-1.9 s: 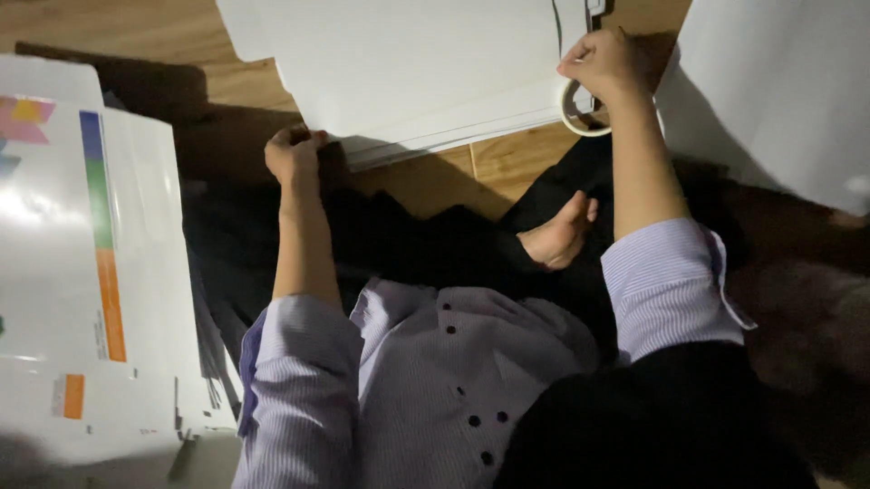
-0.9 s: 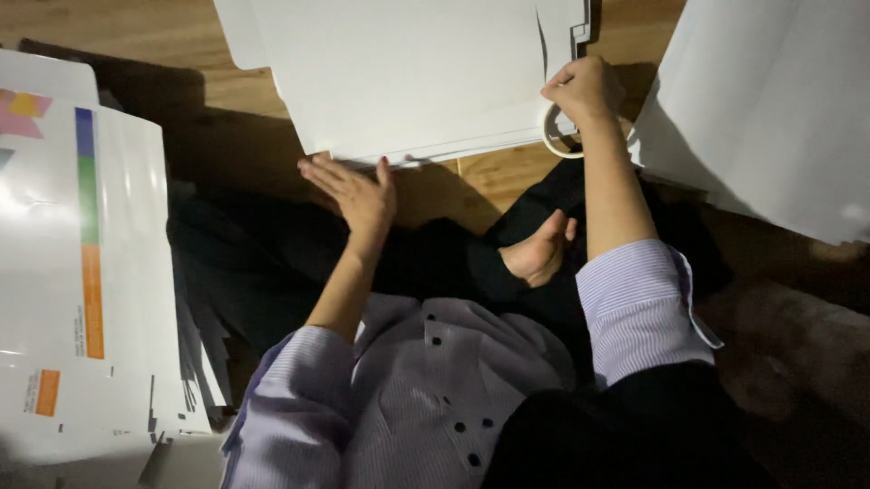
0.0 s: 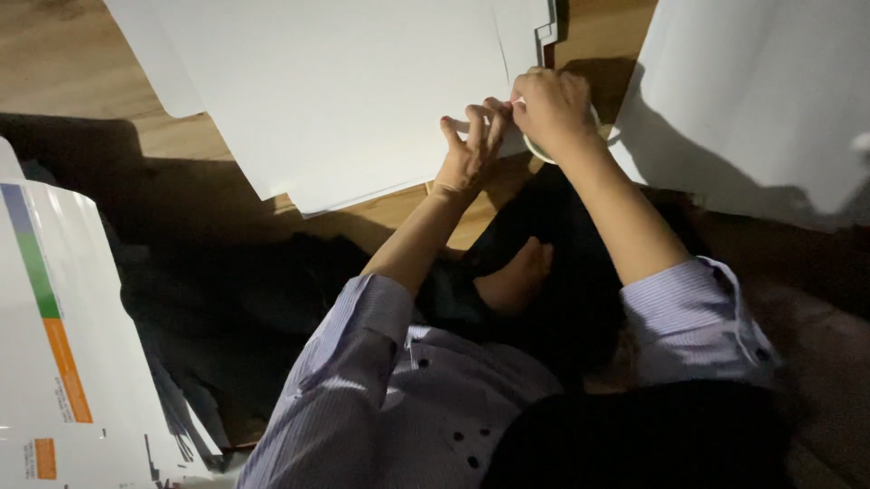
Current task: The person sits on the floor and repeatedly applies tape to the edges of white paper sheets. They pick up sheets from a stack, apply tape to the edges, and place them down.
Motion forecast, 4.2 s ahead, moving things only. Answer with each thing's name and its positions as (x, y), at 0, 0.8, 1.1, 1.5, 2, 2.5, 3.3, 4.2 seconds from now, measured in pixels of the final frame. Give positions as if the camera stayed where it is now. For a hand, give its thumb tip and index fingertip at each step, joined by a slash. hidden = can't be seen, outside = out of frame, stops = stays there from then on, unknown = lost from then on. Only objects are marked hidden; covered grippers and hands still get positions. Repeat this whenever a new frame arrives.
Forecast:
white tape roll: (555, 133) (530, 203) (515, 230) (388, 338) (443, 255) (430, 276) (448, 266) (456, 262)
white die-cut sheet with printed face: (347, 84) (348, 46) (298, 39) (103, 249) (140, 191) outside outside (19, 392)
left hand: (486, 126)/(492, 101) (264, 137)/(230, 148) (266, 151)/(257, 151) (105, 308)/(152, 247) outside (16, 422)/(19, 447) (160, 334)/(118, 311) (141, 309)/(108, 283)
right hand: (519, 100)/(519, 102) (458, 159)/(505, 106) (422, 215)/(439, 154) (354, 299)/(387, 299) (408, 145)/(428, 166) (393, 229)/(387, 222) (432, 226)/(428, 217) (449, 223)/(441, 213)

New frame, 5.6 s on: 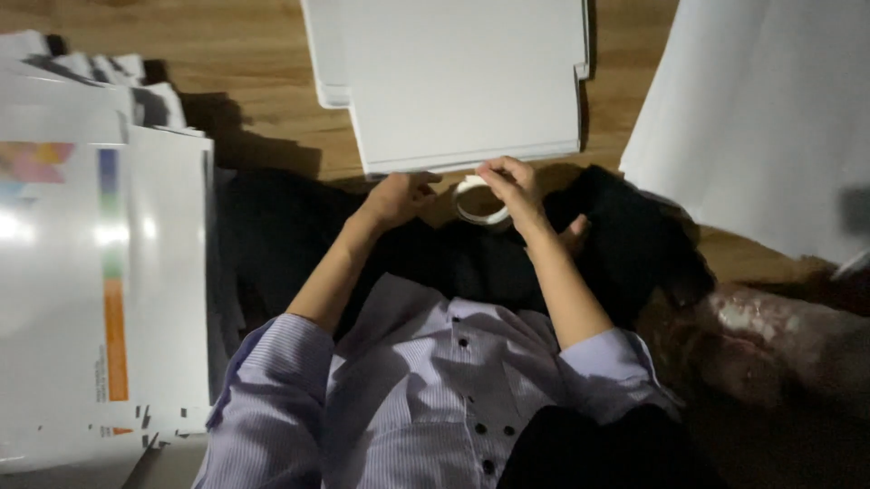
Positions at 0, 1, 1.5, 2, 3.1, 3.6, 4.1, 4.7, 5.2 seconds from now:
white tape roll: (481, 200) (462, 195) (424, 188) (429, 185) (395, 188) (397, 188) (406, 180) (582, 168) (608, 161)
left hand: (433, 194)/(432, 176) (445, 192)/(438, 192) (432, 238)/(408, 235) (376, 185)/(367, 157) (371, 194)/(361, 174) (378, 197)/(371, 160) (374, 193)/(369, 165) (389, 197)/(354, 198) (395, 204)/(367, 160)
right hand: (482, 172)/(483, 171) (456, 184)/(456, 178) (406, 171)/(410, 168) (417, 152)/(418, 154) (376, 157)/(379, 159) (373, 156)/(379, 161) (379, 169)/(387, 151) (548, 142)/(557, 146) (582, 137)/(591, 130)

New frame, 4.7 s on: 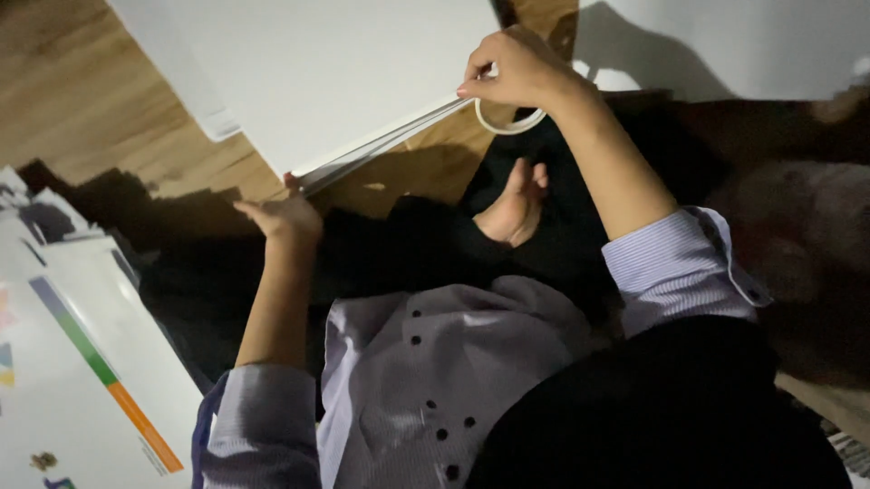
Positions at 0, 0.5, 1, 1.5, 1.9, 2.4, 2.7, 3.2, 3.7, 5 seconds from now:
white tape roll: (510, 106) (548, 73) (547, 69) (536, 82) (533, 88) (531, 91) (535, 95) (529, 90) (537, 83) (519, 142)
white die-cut sheet with printed face: (347, 61) (347, 61) (347, 61) (347, 61) (347, 61) (347, 61) (347, 61) (347, 61) (347, 61) outside
left hand: (326, 205)/(294, 217) (333, 212)/(285, 174) (330, 220)/(285, 175) (329, 223)/(287, 176) (328, 226)/(286, 179) (377, 188)/(316, 150) (460, 173)/(428, 117) (433, 160)/(377, 109) (488, 103)/(511, 54) (314, 153)/(263, 159)
right hand: (458, 90)/(472, 89) (508, 54)/(515, 42) (505, 45)/(520, 51) (508, 46)/(517, 55) (502, 51)/(510, 51) (504, 49)/(513, 54) (507, 49)/(516, 56) (501, 48)/(506, 49) (513, 52)/(510, 51) (447, 145)/(450, 88)

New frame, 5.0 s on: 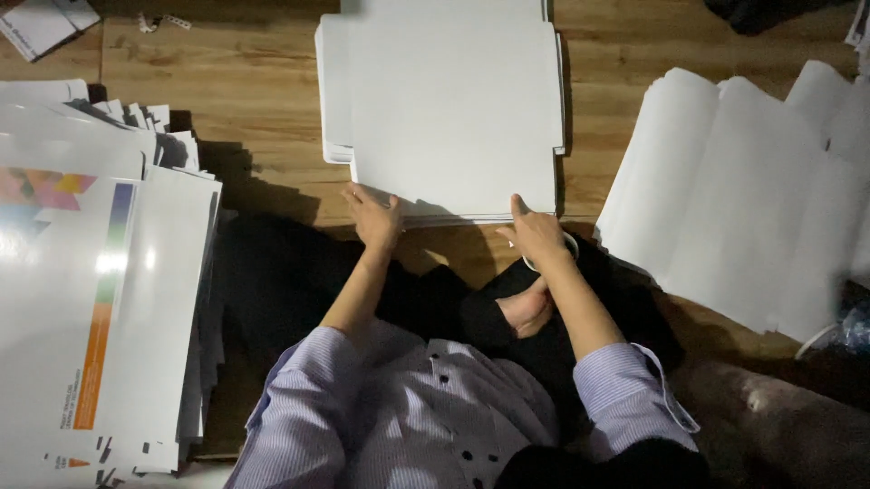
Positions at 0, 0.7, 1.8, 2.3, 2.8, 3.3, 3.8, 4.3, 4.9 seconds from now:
white tape roll: (551, 251) hidden (508, 240) (495, 246) (457, 241) (459, 249) (407, 231) (399, 225) (397, 223)
white die-cut sheet with printed face: (451, 102) (417, 108) (46, 252) (15, 309) (86, 289) stops
left hand: (391, 197)/(351, 184) (349, 188)/(383, 194) outside outside (383, 239)/(384, 231) (430, 236)/(424, 235) (411, 271)/(383, 258) stops
right hand: (498, 232)/(515, 197) (439, 206)/(441, 203) (516, 196)/(517, 211) (490, 223)/(491, 221) (451, 221)/(449, 217) (442, 231)/(443, 220) (387, 210)/(391, 209) (375, 202)/(377, 200) (374, 201)/(375, 199)

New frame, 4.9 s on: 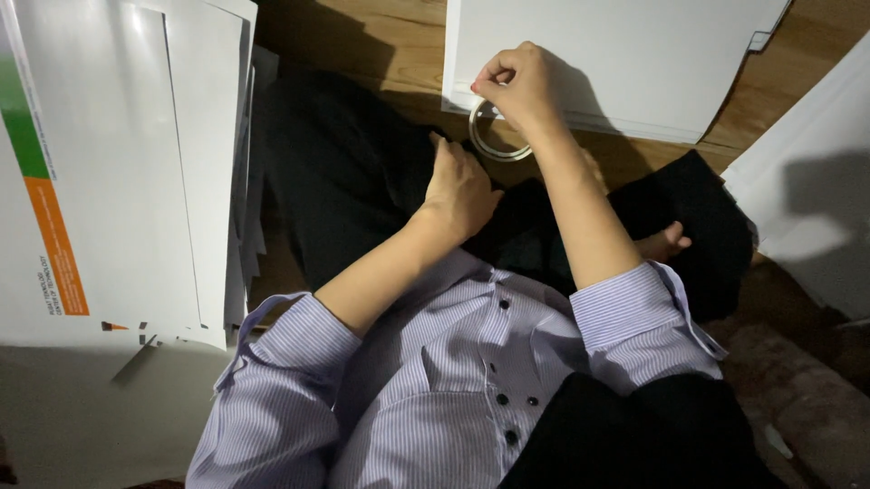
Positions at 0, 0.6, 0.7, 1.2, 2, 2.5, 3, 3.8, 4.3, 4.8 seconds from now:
white tape roll: (500, 129) (500, 129) (499, 130) (495, 132) (699, 173) (732, 151) (720, 157) (713, 160) (704, 164) (722, 165)
left hand: (503, 196)/(466, 165) (498, 198)/(462, 167) (498, 197)/(461, 165) (454, 136)/(453, 91) (453, 150)/(459, 88) (460, 145)/(461, 86) (465, 147)/(464, 84) (565, 153)/(564, 85) (526, 144)/(486, 76) (659, 160)/(717, 132)
right hand: (474, 86)/(479, 86) (473, 85)/(479, 89) (473, 84)/(478, 87) (474, 84)/(476, 87) (675, 144)/(674, 141) (721, 120)/(720, 127) (728, 119)/(720, 127) (714, 117)/(714, 126) (705, 118)/(707, 122) (725, 129)/(724, 126)

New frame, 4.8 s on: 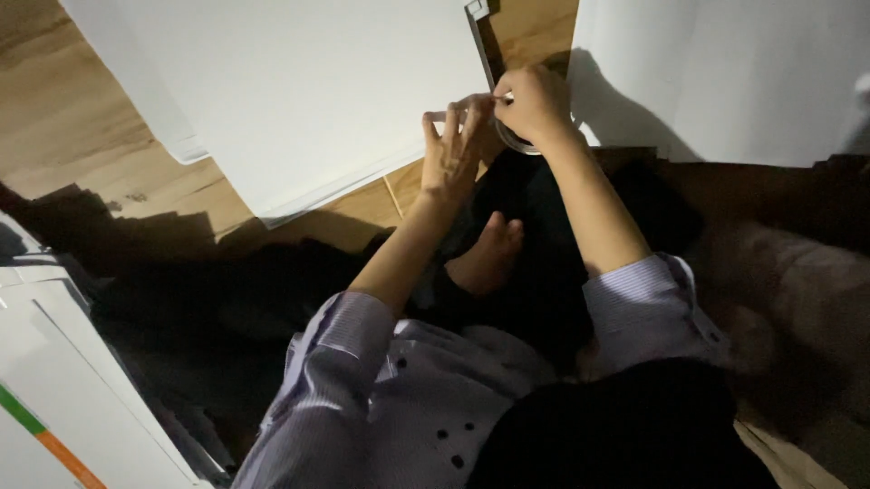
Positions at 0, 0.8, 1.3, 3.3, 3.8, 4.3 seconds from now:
white tape roll: (521, 128) (546, 103) (568, 148) (314, 226) (304, 233) (298, 239)
white die-cut sheet with printed face: (319, 82) (319, 82) (319, 82) hidden (93, 375) (93, 375)
left hand: (474, 152)/(493, 106) (474, 127)/(476, 105) (363, 155)/(387, 124) unknown
right hand: (497, 99)/(496, 97) (498, 105)/(499, 104) (478, 99)/(533, 44) (279, 205)/(279, 202) (265, 210)/(266, 213) (261, 213)/(263, 216)

